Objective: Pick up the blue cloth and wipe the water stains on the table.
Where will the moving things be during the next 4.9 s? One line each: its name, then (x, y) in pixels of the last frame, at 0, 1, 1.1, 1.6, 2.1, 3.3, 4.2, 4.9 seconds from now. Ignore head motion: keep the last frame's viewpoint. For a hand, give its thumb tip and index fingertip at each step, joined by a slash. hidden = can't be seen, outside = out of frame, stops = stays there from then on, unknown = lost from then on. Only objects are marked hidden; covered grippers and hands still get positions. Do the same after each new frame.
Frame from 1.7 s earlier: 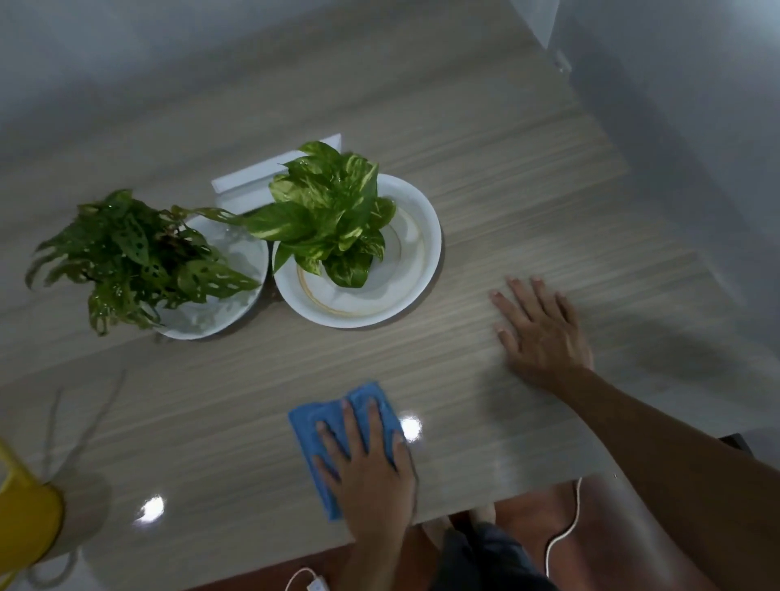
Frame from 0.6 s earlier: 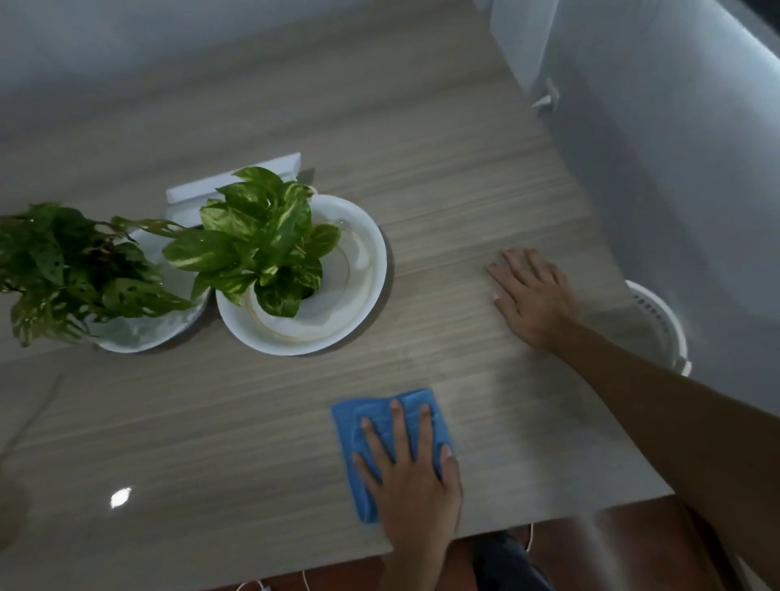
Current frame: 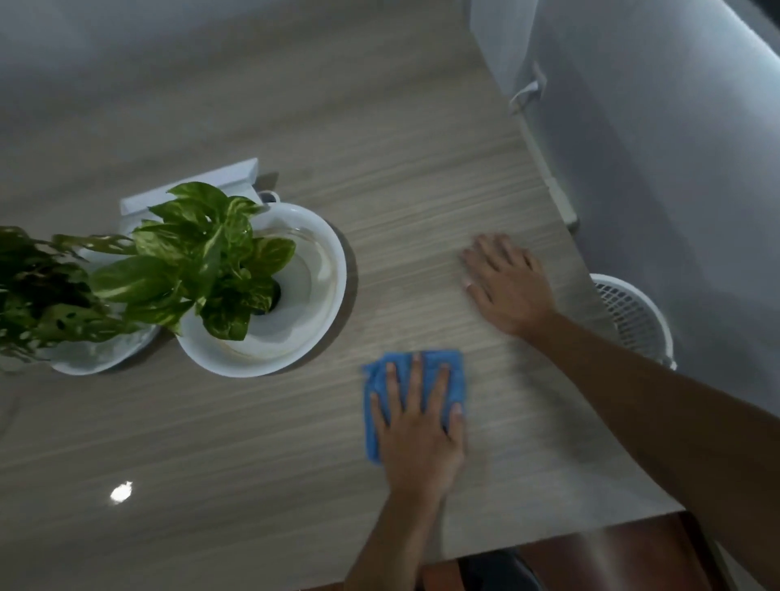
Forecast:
blue cloth: (414, 402) (423, 399) (432, 442) (496, 392) (495, 305) (272, 430) (154, 393) (121, 450)
left hand: (450, 406)/(434, 367) (464, 407)/(443, 367) (481, 448)/(461, 404) (552, 414)/(542, 368) (545, 318)/(542, 288) (313, 425)/(306, 389) (186, 373)/(172, 345) (155, 438)/(141, 409)
right hand: (468, 281)/(466, 254) (475, 265)/(472, 235) (479, 260)/(473, 234) (491, 198)/(482, 179) (475, 170)/(462, 152) (352, 372)/(349, 339) (237, 445)/(235, 405) (243, 447)/(240, 404)

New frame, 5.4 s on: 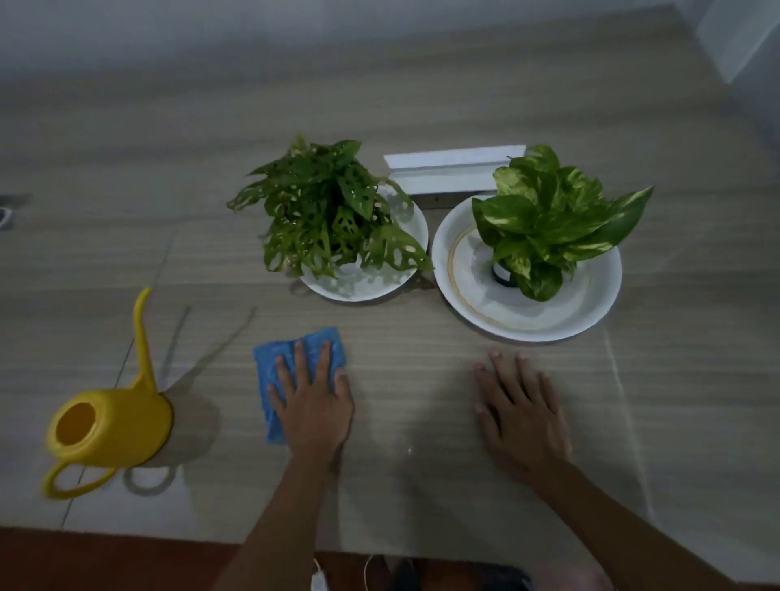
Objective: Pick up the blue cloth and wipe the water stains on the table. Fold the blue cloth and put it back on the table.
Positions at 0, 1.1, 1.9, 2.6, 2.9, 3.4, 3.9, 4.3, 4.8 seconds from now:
blue cloth: (302, 383) (267, 442) (284, 424) (374, 373) (352, 467) (228, 445) (239, 434) (263, 473) (195, 413)
left hand: (339, 373)/(323, 346) (307, 441)/(296, 404) (324, 415)/(309, 383) (404, 381)/(401, 346) (400, 462)/(388, 423) (270, 443)/(260, 408) (239, 464)/(233, 469) (231, 463)/(213, 476) (171, 424)/(157, 395)
right hand: (484, 408)/(484, 369) (375, 366)/(382, 329) (454, 389)/(462, 355) (468, 396)/(471, 359) (467, 401)/(469, 361) (479, 412)/(487, 344) (334, 451)/(339, 419) (286, 440)/(263, 450) (226, 424)/(218, 371)

